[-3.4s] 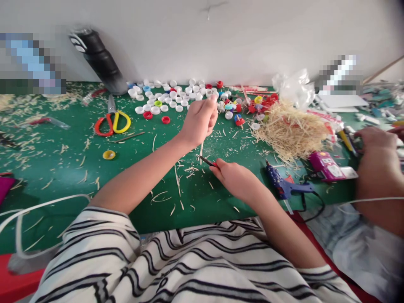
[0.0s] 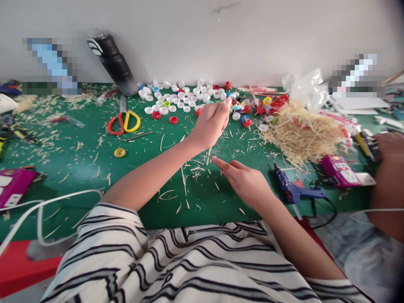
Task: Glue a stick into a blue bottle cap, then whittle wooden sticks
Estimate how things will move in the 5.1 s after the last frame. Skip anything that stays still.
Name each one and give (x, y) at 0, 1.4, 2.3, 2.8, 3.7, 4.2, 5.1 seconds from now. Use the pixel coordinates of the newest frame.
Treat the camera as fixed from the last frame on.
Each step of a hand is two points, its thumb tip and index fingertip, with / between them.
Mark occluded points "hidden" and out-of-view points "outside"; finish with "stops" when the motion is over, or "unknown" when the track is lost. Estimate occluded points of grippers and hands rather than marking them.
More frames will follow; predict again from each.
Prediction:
red-handled knife: (224, 167) (222, 165) (227, 179) (242, 172) (242, 172) (242, 172) (226, 160)
left hand: (238, 92)/(225, 121) (234, 90)/(220, 116) (229, 90)/(220, 116) (238, 91)/(215, 119) (234, 90)/(224, 117) (236, 92)/(223, 118) (230, 90)/(212, 116)
right hand: (225, 171)/(214, 158) (222, 167)/(210, 153) (227, 183)/(217, 170) (219, 204)/(209, 198) (199, 233)/(195, 234) (221, 180)/(206, 179) (236, 163)/(220, 155)

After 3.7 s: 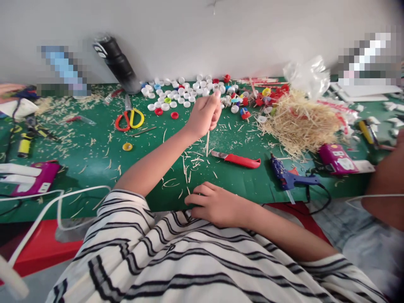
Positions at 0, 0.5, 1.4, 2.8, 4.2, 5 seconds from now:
red-handled knife: (235, 159) (235, 159) (221, 149) (221, 152) (219, 151) (218, 157)
left hand: (225, 83)/(218, 109) (226, 85)/(217, 110) (222, 84)/(207, 109) (219, 85)/(207, 110) (212, 80)/(203, 106) (209, 82)/(203, 107)
right hand: (198, 214)/(195, 215) (218, 169)/(204, 168) (231, 153)/(217, 146) (233, 158)/(215, 145) (226, 157)/(211, 145) (222, 161)/(210, 149)

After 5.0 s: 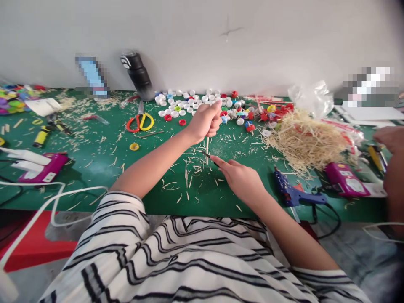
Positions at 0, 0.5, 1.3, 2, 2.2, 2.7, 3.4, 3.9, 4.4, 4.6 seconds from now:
red-handled knife: (221, 164) (226, 173) (225, 175) (222, 164) (224, 168) (228, 170) (223, 168) (223, 164) (225, 173) (228, 177)
right hand: (225, 169)/(213, 157) (231, 179)/(219, 165) (232, 184)/(219, 170) (229, 171)/(215, 157) (229, 174)/(219, 160) (232, 174)/(223, 161) (226, 174)/(217, 161) (228, 171)/(217, 158) (231, 178)/(218, 165) (235, 183)/(220, 170)

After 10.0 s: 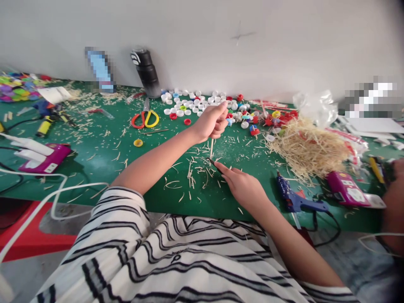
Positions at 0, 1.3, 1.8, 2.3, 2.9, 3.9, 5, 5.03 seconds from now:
red-handled knife: (225, 172) (239, 172) (239, 172) (239, 172) (239, 172) (236, 173) (225, 170) (225, 170)
left hand: (227, 97)/(216, 117) (226, 95)/(216, 116) (228, 96)/(217, 116) (232, 101)/(218, 118) (234, 101)/(219, 117) (232, 101)/(223, 118) (227, 99)/(220, 116) (226, 99)/(220, 116)
right hand: (226, 175)/(215, 162) (249, 238)/(237, 240) (254, 218)/(241, 216) (230, 199)/(226, 204) (266, 220)/(263, 226) (243, 180)/(234, 167) (230, 175)/(220, 165) (231, 176)/(221, 166)

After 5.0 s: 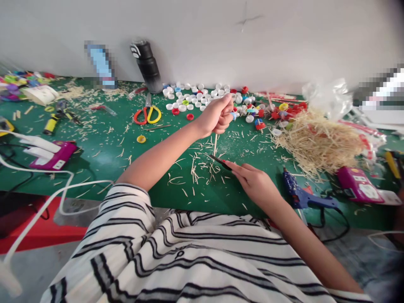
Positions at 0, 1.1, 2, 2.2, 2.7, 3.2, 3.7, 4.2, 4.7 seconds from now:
red-handled knife: (230, 167) (233, 167) (236, 174) (234, 173) (233, 166) (236, 171) (234, 167) (235, 169) (237, 175)
right hand: (236, 172)/(225, 162) (239, 172)/(230, 161) (240, 179)/(230, 169) (240, 178)/(229, 168) (237, 170)/(227, 159) (241, 176)/(231, 165) (237, 171)/(227, 160) (239, 174)/(229, 163) (242, 181)/(232, 170)

